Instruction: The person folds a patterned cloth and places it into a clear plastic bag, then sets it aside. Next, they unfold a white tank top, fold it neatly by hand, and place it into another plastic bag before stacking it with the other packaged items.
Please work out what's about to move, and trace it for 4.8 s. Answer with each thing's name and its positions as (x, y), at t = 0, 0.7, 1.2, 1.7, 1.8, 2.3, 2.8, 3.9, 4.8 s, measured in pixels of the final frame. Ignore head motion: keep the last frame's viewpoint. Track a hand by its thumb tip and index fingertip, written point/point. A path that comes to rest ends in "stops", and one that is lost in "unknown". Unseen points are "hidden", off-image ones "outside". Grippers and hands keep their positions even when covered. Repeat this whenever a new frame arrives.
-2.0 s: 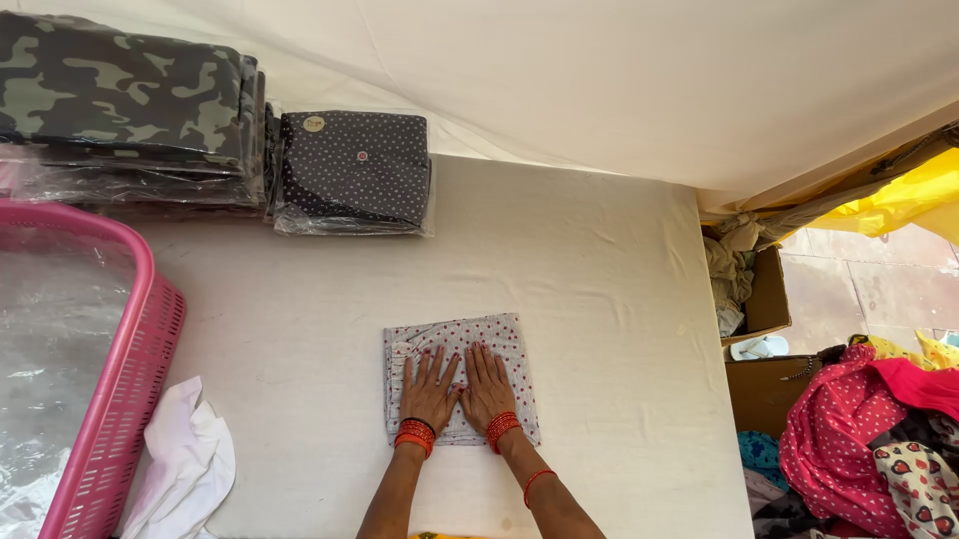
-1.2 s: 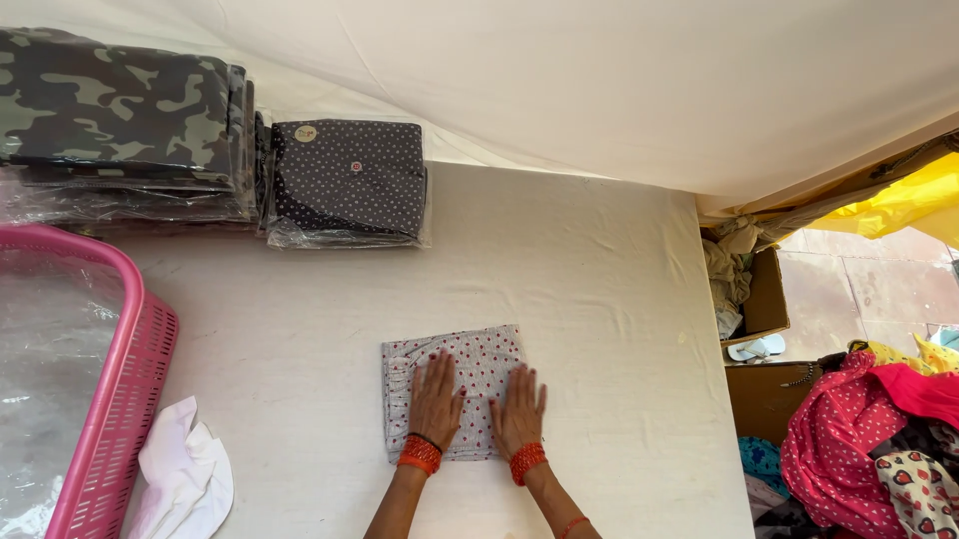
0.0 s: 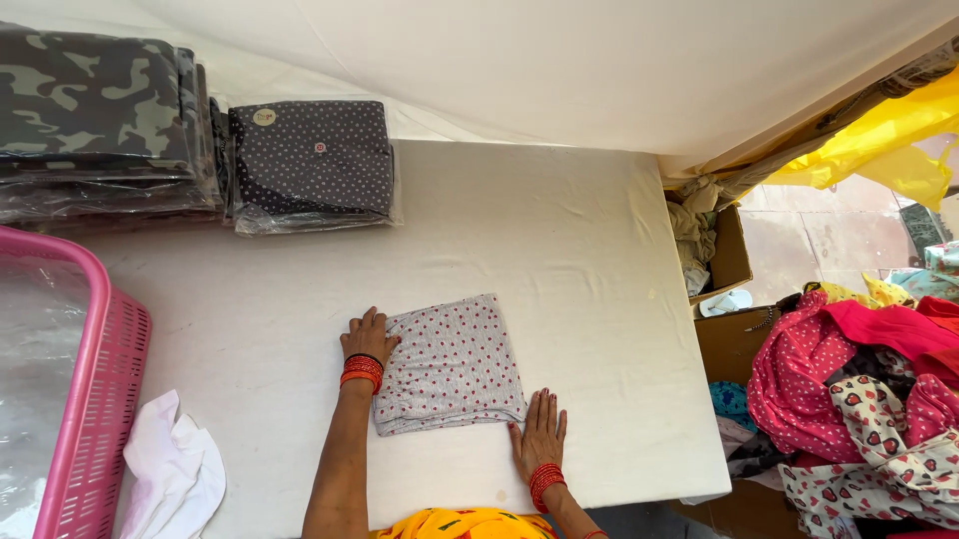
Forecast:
grey patterned cloth with red dots: (447, 367) (468, 341) (449, 338) (455, 346) (455, 346) (455, 346) (455, 346) (448, 336) (447, 320)
clear plastic bag: hidden hidden hidden hidden hidden hidden (1, 361) (304, 343) (310, 340)
left hand: (399, 339)/(383, 316) (413, 349)/(394, 345) (432, 408)/(422, 406) (58, 416)/(24, 408) (71, 394)/(36, 377) (127, 339)/(77, 322) (86, 354)/(93, 349) (388, 402)/(394, 385) (473, 386)/(463, 375)
right hand: (513, 420)/(541, 390) (528, 326)/(537, 323) (513, 331)/(525, 311) (536, 401)/(538, 377) (536, 403)/(538, 379) (524, 425)/(531, 401) (517, 425)/(528, 405) (476, 389)/(493, 388) (462, 373)/(473, 353)

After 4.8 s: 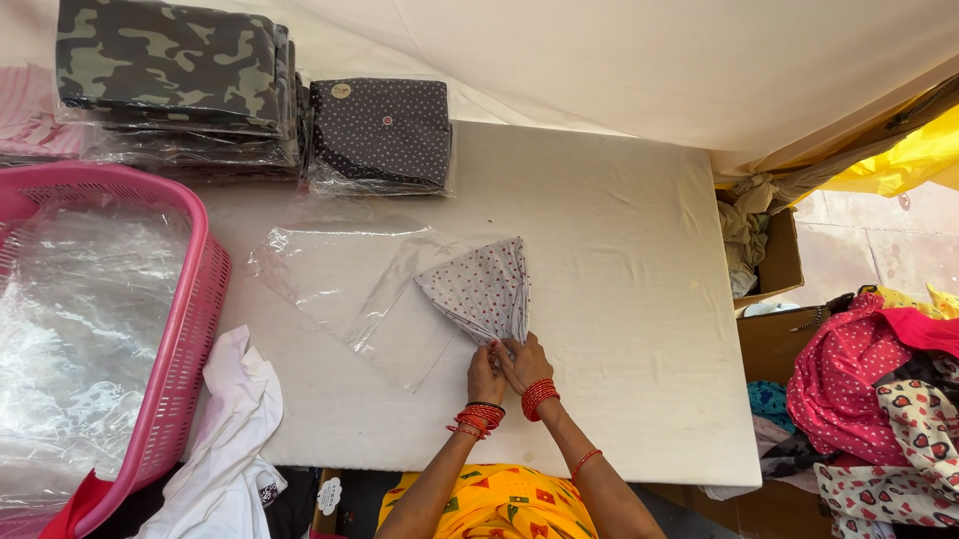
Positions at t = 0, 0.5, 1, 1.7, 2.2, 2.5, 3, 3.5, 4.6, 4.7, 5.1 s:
grey patterned cloth with red dots: (485, 295) (482, 297) (537, 321) (582, 319) (594, 326) (594, 324) (589, 330) (583, 324) (518, 327) (493, 349) (516, 365)
clear plastic bag: (364, 296) (364, 296) (368, 292) (372, 293) (310, 255) (328, 270) (364, 302) (286, 372) (375, 334) stops
left hand: (505, 358)/(496, 348) (445, 344)/(422, 311) (411, 347)/(416, 319) (440, 353)/(437, 345) (352, 284)/(356, 287) (390, 307)/(378, 315) (413, 374)/(420, 362) (363, 375)/(326, 357) (463, 394)/(469, 371) (466, 393)/(471, 368) (462, 374)/(465, 344)
right hand: (497, 343)/(509, 327) (496, 359)/(503, 343) (575, 365)/(578, 350) (626, 357)/(628, 342) (631, 362)/(634, 352) (632, 363)/(635, 351) (625, 363)/(627, 351) (622, 363)/(623, 350) (588, 385)/(578, 357) (578, 393)/(565, 368) (582, 411)/(572, 387)

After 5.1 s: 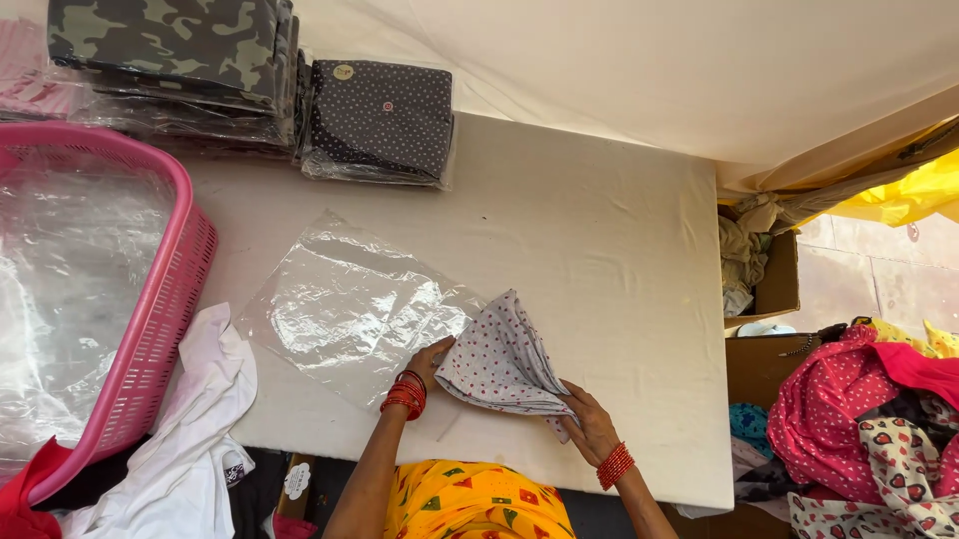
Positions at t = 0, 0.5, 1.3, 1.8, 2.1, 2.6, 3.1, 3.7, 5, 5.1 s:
grey patterned cloth with red dots: (502, 364) (498, 374) (461, 343) (396, 297) (387, 298) (396, 299) (378, 297) (431, 307) stops
clear plastic bag: (364, 314) (381, 310) (425, 324) (423, 333) (425, 332) (431, 332) (428, 332) (440, 336) (459, 339) (458, 332)
left hand: (448, 368)/(454, 338) (459, 352)/(477, 313) (509, 407)/(534, 360) (501, 410)/(529, 367) (498, 415)/(526, 376) (492, 427)/(514, 408) (456, 414)/(451, 390) (416, 430)/(443, 390) (410, 427)/(413, 420) (406, 423)/(410, 414)
right hand: (564, 416)/(555, 390) (546, 439)/(538, 410) (500, 414)/(497, 384) (442, 342)/(433, 318) (440, 344)/(436, 316) (468, 339)/(477, 312) (436, 370)/(426, 334) (586, 322)/(562, 299) (545, 398)/(536, 390) (548, 391)/(535, 378)

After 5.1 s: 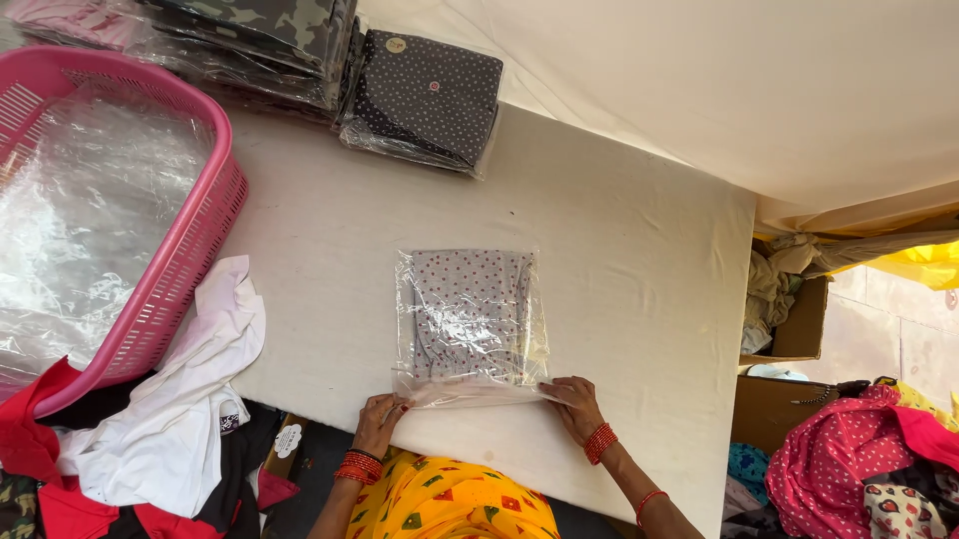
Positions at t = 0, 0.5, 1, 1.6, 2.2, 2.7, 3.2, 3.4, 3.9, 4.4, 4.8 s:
grey patterned cloth with red dots: (469, 317) (469, 317) (469, 317) (469, 317) (584, 372) (527, 382) (518, 382) (495, 335) (421, 54) (410, 90) (411, 93)
clear plastic bag: (469, 328) (467, 320) (464, 322) (465, 323) (552, 347) (512, 374) (510, 374) (497, 334) (429, 76) (414, 98) (412, 91)
left hand: (403, 409)/(408, 401) (400, 370)/(401, 375) (446, 391)/(448, 374) (469, 380)/(482, 353) (480, 330)/(500, 306) (445, 363)/(445, 348) (450, 402)/(456, 364) (437, 366)/(444, 325) (385, 111)/(386, 64) (381, 125)/(375, 94) (397, 177)/(386, 141)
right hand: (550, 402)/(539, 387) (542, 358)/(540, 361) (532, 356)/(539, 360) (539, 356)/(548, 351) (609, 374)/(579, 357) (569, 382)/(560, 376) (551, 405)/(585, 371) (541, 368)/(561, 338) (488, 123)/(501, 97) (469, 139)/(491, 113) (489, 184)/(513, 166)

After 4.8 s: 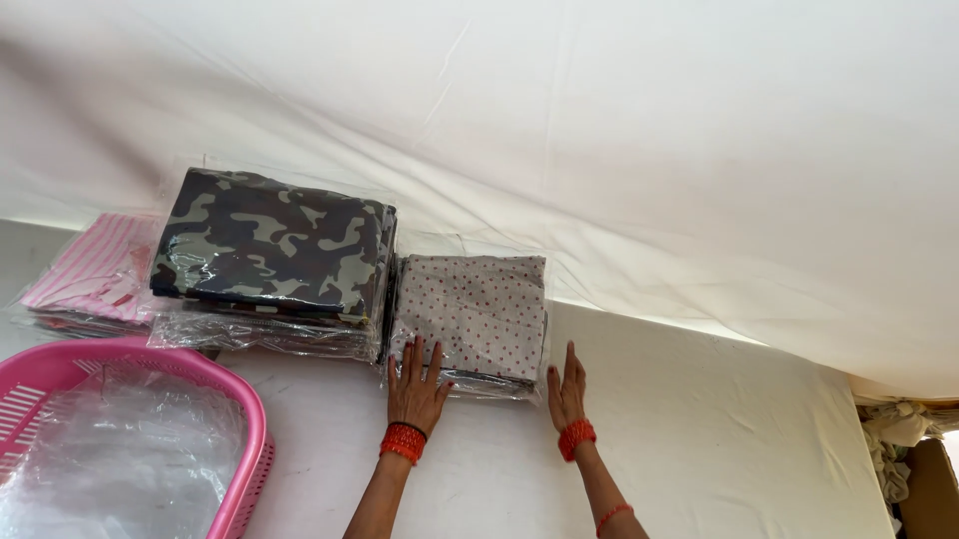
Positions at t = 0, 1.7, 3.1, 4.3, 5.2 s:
left hand: (452, 383)/(436, 345) outside outside outside/(607, 524) outside
right hand: (551, 371)/(572, 345) outside outside outside outside

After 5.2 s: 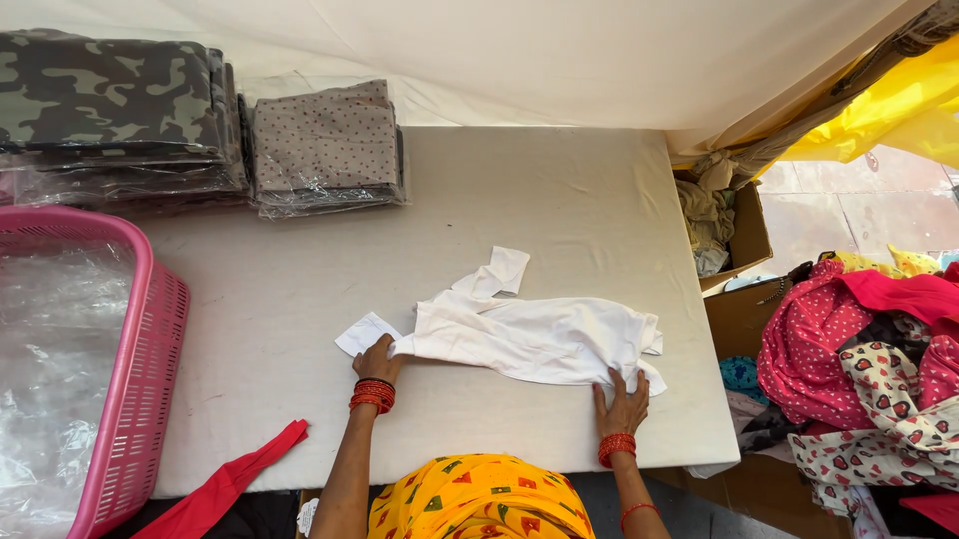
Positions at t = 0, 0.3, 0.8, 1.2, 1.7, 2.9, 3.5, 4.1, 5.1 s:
white top: (524, 332) (513, 323) (483, 252) (442, 152) (476, 282) (481, 349) (481, 355) (485, 337) (484, 335)
left hand: (403, 350)/(396, 345) (381, 310)/(380, 314) (303, 127)/(314, 126) (190, 88)/(206, 73) (324, 401)/(327, 397) (459, 250)/(465, 245) (491, 285)/(488, 274) (411, 160)/(407, 135) (371, 257)/(360, 258)
right hand: (594, 385)/(611, 368) (606, 376)/(605, 356) (629, 220)/(619, 199) (633, 171)/(614, 146) (617, 346)/(582, 305) (536, 354)/(549, 327) (536, 352)/(550, 326) (541, 353)/(555, 329) (568, 252)/(571, 244)

